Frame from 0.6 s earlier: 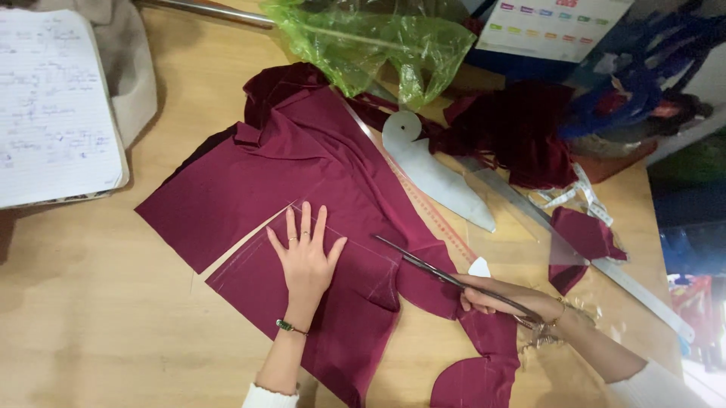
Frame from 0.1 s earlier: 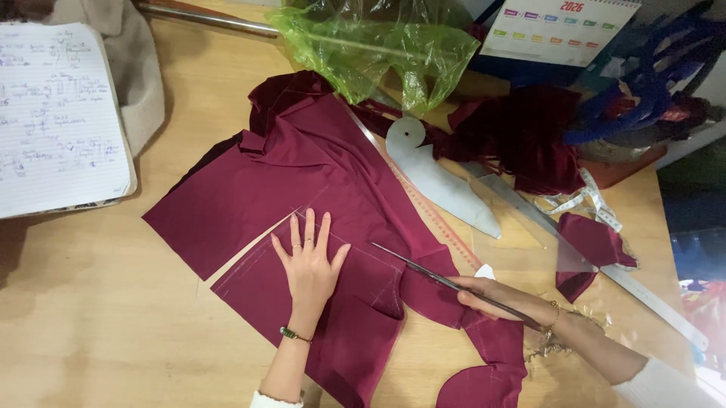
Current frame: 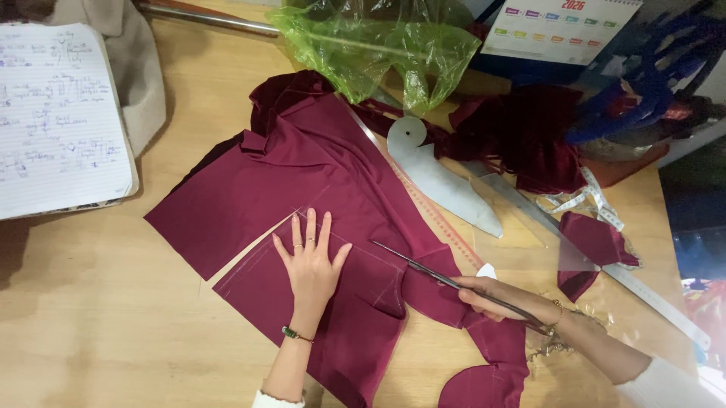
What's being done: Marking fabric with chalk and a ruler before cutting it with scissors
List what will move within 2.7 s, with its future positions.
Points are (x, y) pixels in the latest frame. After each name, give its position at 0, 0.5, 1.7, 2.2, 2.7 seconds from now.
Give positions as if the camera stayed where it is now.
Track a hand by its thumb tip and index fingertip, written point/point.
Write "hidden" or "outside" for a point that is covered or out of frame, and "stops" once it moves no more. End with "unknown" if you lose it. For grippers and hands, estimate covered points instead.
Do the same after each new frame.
long metal scissors: (461, 287) (434, 274) (397, 252) (386, 247) (391, 234)
large maroon fabric: (319, 172) (319, 172) (319, 172) (319, 172) (311, 156)
left hand: (350, 245)/(328, 214) (330, 237)/(307, 211) (327, 235)/(293, 211) (326, 235)/(292, 211) (331, 239)/(300, 210)
right hand: (461, 289)/(442, 287) (430, 275)/(426, 284) (388, 251)/(398, 263) (375, 246)/(388, 259) (387, 240)/(389, 249)

